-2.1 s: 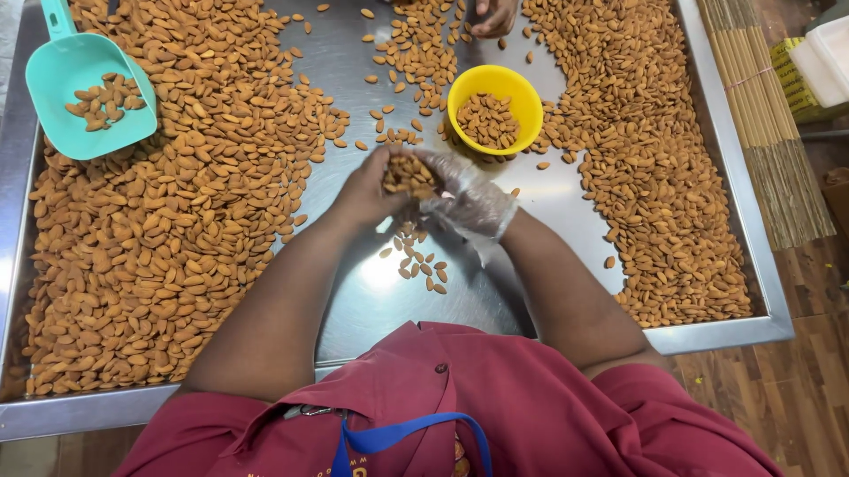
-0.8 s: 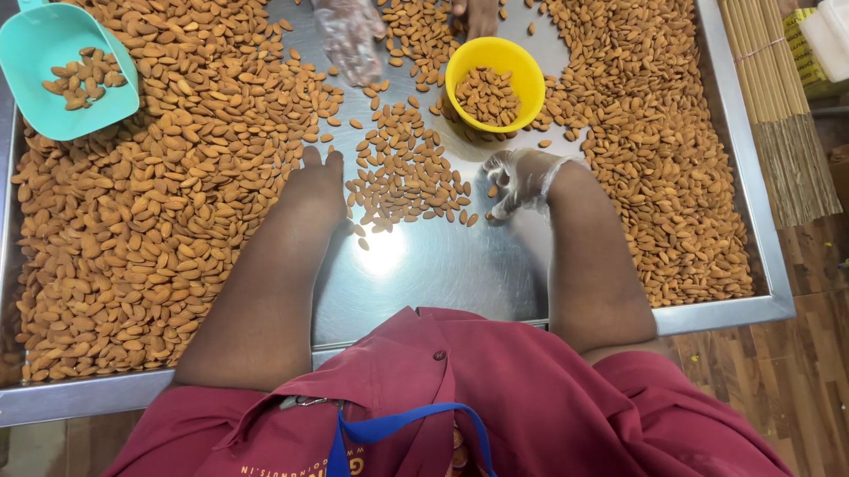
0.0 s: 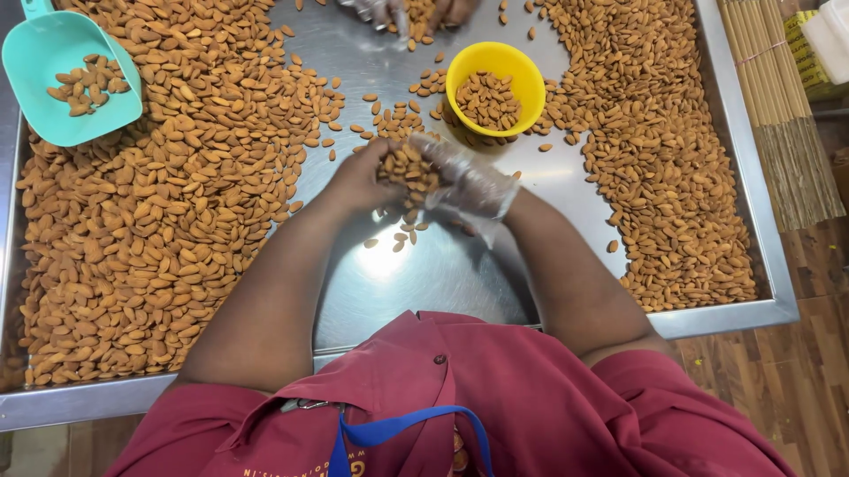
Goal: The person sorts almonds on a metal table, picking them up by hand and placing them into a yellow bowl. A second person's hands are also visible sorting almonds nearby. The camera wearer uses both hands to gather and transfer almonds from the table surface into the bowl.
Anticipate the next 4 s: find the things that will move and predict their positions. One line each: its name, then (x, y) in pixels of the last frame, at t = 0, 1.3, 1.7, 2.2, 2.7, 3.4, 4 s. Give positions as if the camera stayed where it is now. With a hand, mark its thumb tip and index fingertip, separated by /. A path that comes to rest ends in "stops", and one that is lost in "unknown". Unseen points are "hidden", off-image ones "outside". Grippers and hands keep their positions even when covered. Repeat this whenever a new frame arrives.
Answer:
handful of almonds: (409, 168) (406, 169) (406, 184) (409, 185) (403, 197) stops
left hand: (412, 200)/(403, 152) (372, 150)/(368, 121) (366, 151)/(372, 127) (380, 164)/(394, 160) (374, 169)/(376, 162) (364, 159)/(378, 144) (375, 164)/(386, 175)
right hand: (415, 131)/(396, 166) (442, 189)/(426, 143) (432, 139)/(422, 128) (428, 155)/(421, 142) (426, 160)/(418, 149) (415, 148)/(413, 163) (435, 154)/(422, 149)

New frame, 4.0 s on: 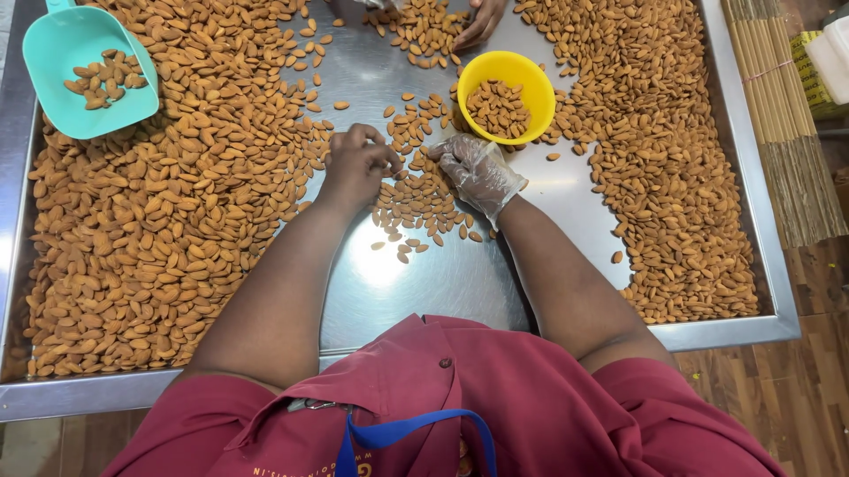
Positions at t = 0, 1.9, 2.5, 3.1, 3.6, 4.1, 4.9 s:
left hand: (381, 166)/(392, 177) (386, 141)/(401, 146) (351, 131)/(369, 132) (350, 133)/(367, 132) (351, 132)/(367, 131) (348, 130)/(365, 129) (385, 132)/(389, 125)
right hand: (442, 157)/(428, 152) (436, 176)/(424, 165) (421, 163)/(406, 154) (483, 111)/(475, 110) (439, 185)/(440, 187) (448, 172)/(443, 146) (425, 142)/(408, 131)

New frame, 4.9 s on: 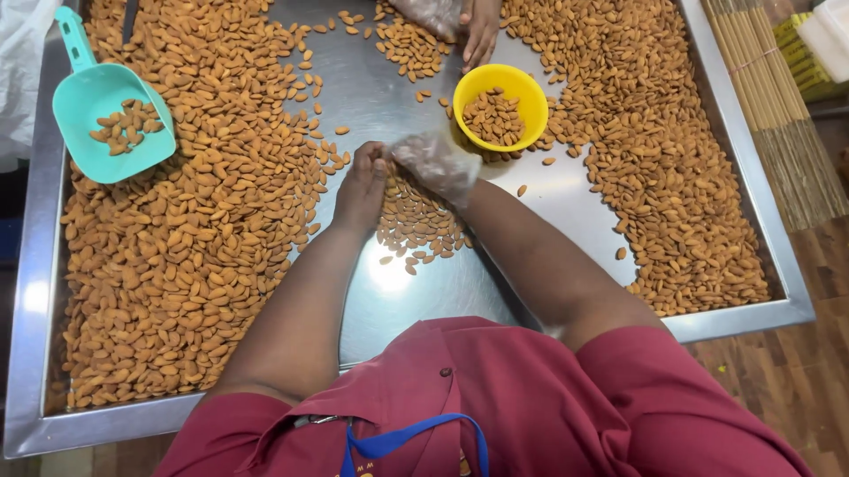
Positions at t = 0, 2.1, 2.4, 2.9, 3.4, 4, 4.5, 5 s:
handful of almonds: (414, 215) (414, 189) (414, 191) (420, 180) (424, 183) (431, 185) (419, 210) (403, 189)
left hand: (379, 157)/(383, 149) (339, 149)/(344, 140) (327, 148)/(330, 141) (329, 150)/(340, 142) (358, 151)/(366, 141) (393, 165)/(388, 151) (401, 175)/(416, 165) (354, 153)/(377, 139)
right hand: (418, 163)/(401, 154) (556, 297)/(500, 279) (420, 305)/(373, 288) (479, 218)/(482, 171) (465, 236)/(466, 166) (452, 256)/(451, 182) (380, 241)/(370, 156) (448, 153)/(457, 170)

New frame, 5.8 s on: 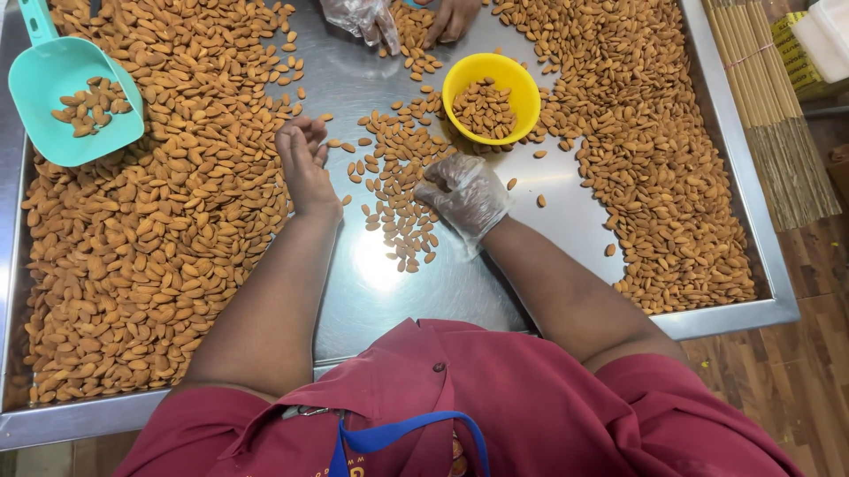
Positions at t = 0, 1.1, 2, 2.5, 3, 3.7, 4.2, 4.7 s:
left hand: (293, 132)/(307, 122) (343, 144)/(354, 139) (344, 146)/(356, 141) (344, 147)/(354, 143) (343, 147)/(355, 144) (345, 150)/(356, 146) (347, 149)/(359, 146) (384, 280)/(393, 287)
right hand: (409, 189)/(420, 182) (493, 125)/(488, 114) (434, 170)/(431, 163) (426, 169)/(421, 171) (435, 170)/(432, 161) (435, 159)/(433, 163) (471, 138)/(461, 132) (431, 289)/(425, 291)

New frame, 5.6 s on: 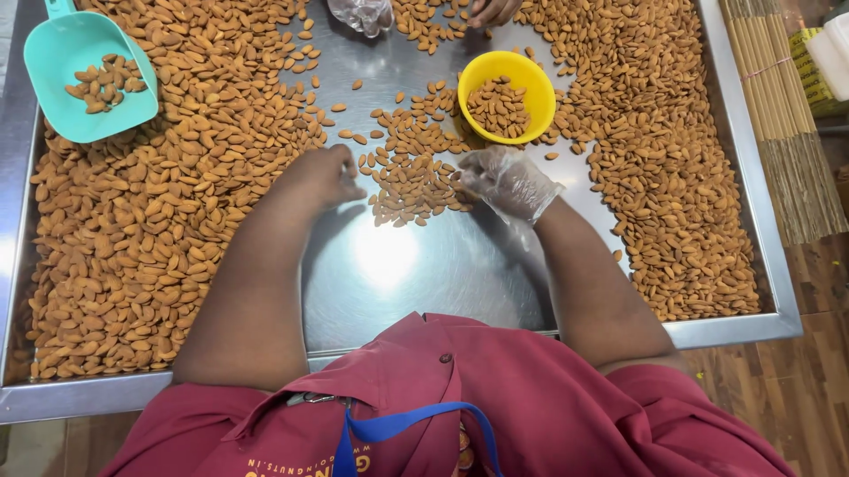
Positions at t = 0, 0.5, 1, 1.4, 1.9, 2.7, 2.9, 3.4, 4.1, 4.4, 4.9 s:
handful of almonds: (417, 176) (417, 176) (416, 182) (419, 155) (418, 159) (418, 159) (412, 156) (416, 169) (431, 188) (434, 184) (426, 188)
left hand: (359, 196)/(353, 177) (343, 222)/(343, 162) (410, 216)/(394, 171) (420, 177)/(419, 126) (375, 167)/(381, 158) (372, 228)/(366, 215) (381, 212)/(364, 193) (401, 150)/(385, 124) (407, 234)/(427, 146) (415, 226)/(424, 143) (369, 131)/(377, 120)
right hand: (458, 181)/(457, 168) (465, 232)/(468, 152) (421, 235)/(424, 167) (436, 177)/(442, 126) (466, 178)/(458, 170) (446, 185)/(456, 158) (416, 198)/(431, 151) (399, 118)/(400, 91) (436, 255)/(442, 166) (457, 198)/(446, 153) (454, 162)/(452, 164)

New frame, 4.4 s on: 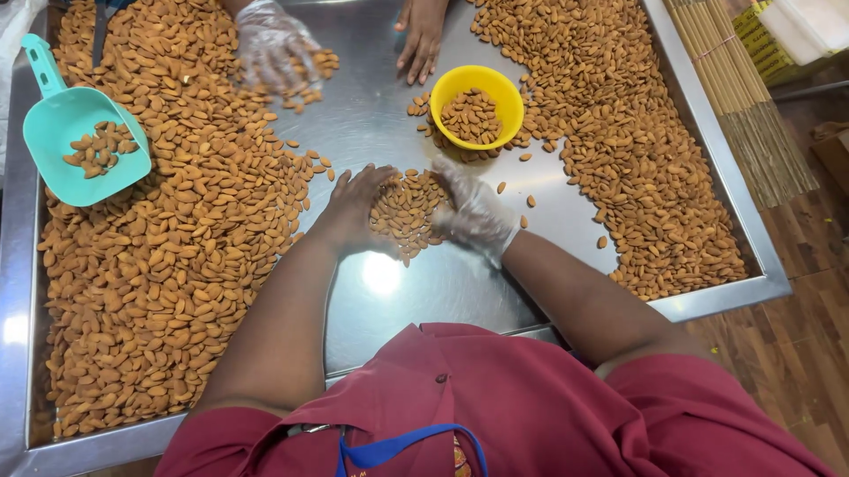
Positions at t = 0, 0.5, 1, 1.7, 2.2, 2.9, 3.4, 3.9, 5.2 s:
handful of almonds: (409, 209) (402, 214) (402, 214) (402, 214) (402, 214) (418, 217) (399, 203) (422, 183) (401, 211)
left hand: (396, 253)/(394, 171) (339, 165)/(347, 153) (331, 162)/(339, 152) (327, 160)/(335, 151) (326, 162)/(337, 152) (393, 269)/(406, 185) (391, 179)/(386, 165) (374, 178)/(403, 165) (379, 230)/(389, 216)
right hand: (430, 223)/(414, 179) (427, 184)/(426, 186) (419, 213)/(423, 205) (464, 143)/(456, 144) (465, 148)/(452, 138) (440, 207)/(440, 161) (380, 204)/(386, 164) (454, 146)/(416, 140) (434, 228)/(426, 220)

